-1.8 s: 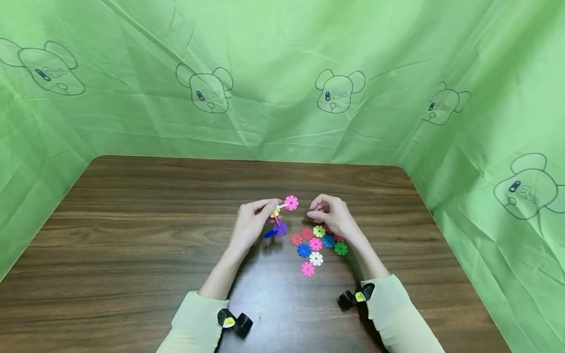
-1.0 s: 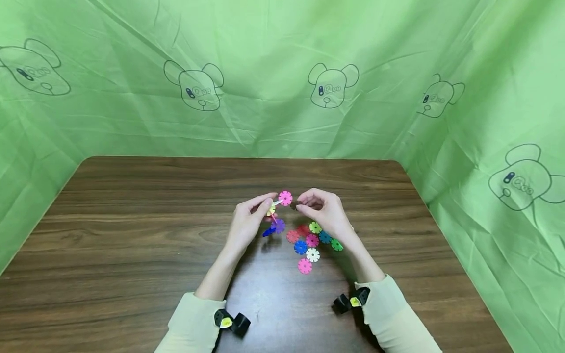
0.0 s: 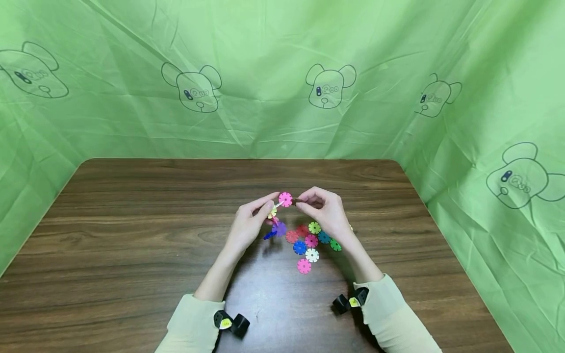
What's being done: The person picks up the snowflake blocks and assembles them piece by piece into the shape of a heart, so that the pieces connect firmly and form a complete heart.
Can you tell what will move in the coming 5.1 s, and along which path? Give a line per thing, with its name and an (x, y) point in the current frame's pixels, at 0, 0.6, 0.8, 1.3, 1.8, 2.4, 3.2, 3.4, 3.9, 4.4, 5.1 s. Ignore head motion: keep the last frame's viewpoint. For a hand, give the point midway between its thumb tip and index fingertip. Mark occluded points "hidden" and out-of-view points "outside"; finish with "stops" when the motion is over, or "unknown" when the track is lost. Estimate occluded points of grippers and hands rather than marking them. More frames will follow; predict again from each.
pale yellow snowflake block: (314, 227) (314, 227) (314, 227) (314, 227) (314, 227) (314, 227) (313, 227) (313, 227) (311, 220) (308, 204) (309, 199)
right hand: (296, 204) (294, 205) (293, 207) (293, 205) (303, 206) (310, 221) (311, 230) (311, 230) (309, 221) (307, 204) (309, 198)

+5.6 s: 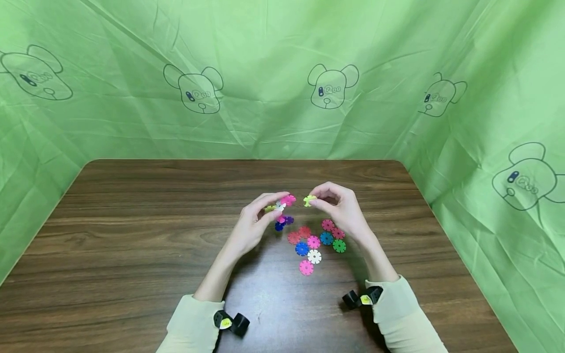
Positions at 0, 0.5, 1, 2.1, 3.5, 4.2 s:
chain of interlocked snowflake blocks: (281, 210) (275, 214) (273, 214) (275, 216) (270, 218) (269, 218)
dark brown snowflake block: (298, 200) (292, 198) (290, 199) (292, 200) (280, 201) (278, 199)
pale yellow snowflake block: (310, 201) (304, 199) (302, 201) (301, 201) (289, 197) (287, 195)
left hand: (284, 203) (278, 197) (276, 197) (279, 198) (273, 198) (270, 197)
right hand: (309, 200) (304, 197) (301, 199) (300, 199) (305, 195) (299, 224)

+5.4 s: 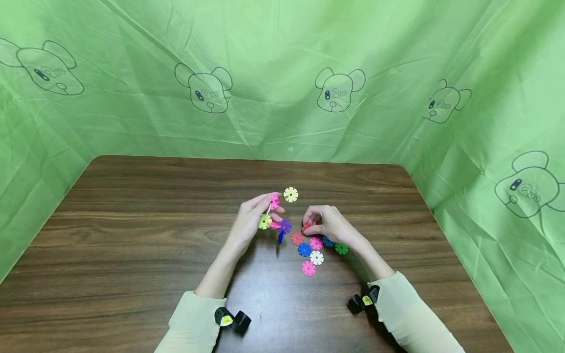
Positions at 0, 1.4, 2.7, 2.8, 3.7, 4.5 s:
red snowflake block: (307, 228) (312, 198) (307, 202) (307, 202) (304, 198) (297, 190)
left hand: (274, 196) (276, 196) (284, 204) (285, 204) (278, 199) (270, 194)
right hand: (303, 231) (309, 198) (304, 201) (303, 202) (303, 195) (296, 217)

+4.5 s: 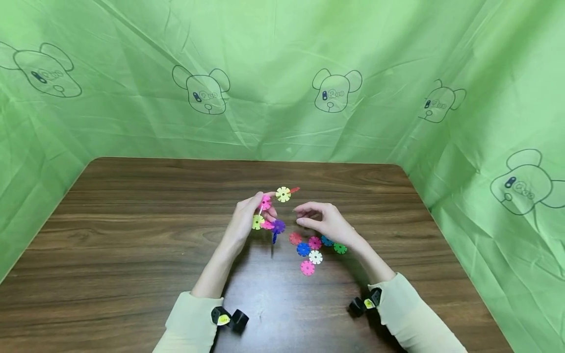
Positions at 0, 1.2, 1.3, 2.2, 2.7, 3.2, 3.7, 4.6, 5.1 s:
pale yellow snowflake block: (283, 194) (282, 194) (282, 194) (282, 194) (283, 195) (283, 195) (284, 196) (292, 202) (292, 202)
red snowflake block: (295, 190) (293, 190) (294, 190) (294, 190) (295, 191) (294, 191) (296, 192) (303, 201) (304, 200)
blue snowflake block: (303, 249) (303, 249) (303, 249) (301, 249) (301, 249) (301, 247) (302, 224) (316, 195) (317, 195)
left hand: (268, 194) (267, 194) (267, 194) (267, 194) (268, 195) (268, 195) (269, 196) (286, 204) (286, 204)
right hand: (295, 218) (288, 240) (289, 240) (298, 251) (298, 251) (300, 250) (301, 224) (316, 193) (317, 193)

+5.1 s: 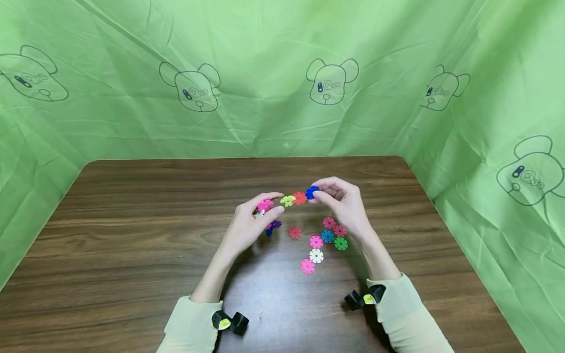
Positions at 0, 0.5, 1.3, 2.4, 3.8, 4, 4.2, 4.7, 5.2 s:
chain of interlocked snowflake blocks: (269, 209) (268, 210) (268, 212) (267, 231) (263, 234) stops
pale yellow snowflake block: (287, 200) (287, 202) (286, 201) (277, 215) (271, 219) stops
red snowflake block: (299, 198) (299, 200) (298, 197) (284, 208) (277, 209) stops
blue snowflake block: (313, 192) (309, 194) (306, 192) (291, 201) (282, 201) stops
right hand: (313, 190) (309, 193) (306, 190) (293, 199) (319, 207) (321, 213) (323, 220) (325, 225) (325, 225)

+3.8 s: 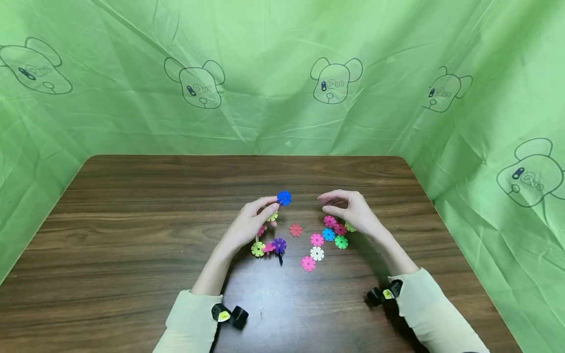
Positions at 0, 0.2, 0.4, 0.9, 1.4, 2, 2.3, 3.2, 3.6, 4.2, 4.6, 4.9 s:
pink snowflake block: (330, 222) (330, 222) (330, 222) (329, 222) (329, 221) (323, 211) (316, 204) (303, 191) stops
right hand: (320, 205) (322, 211) (324, 218) (326, 223) (326, 223) (321, 211) (314, 201) (302, 190) (302, 191) (300, 196) stops

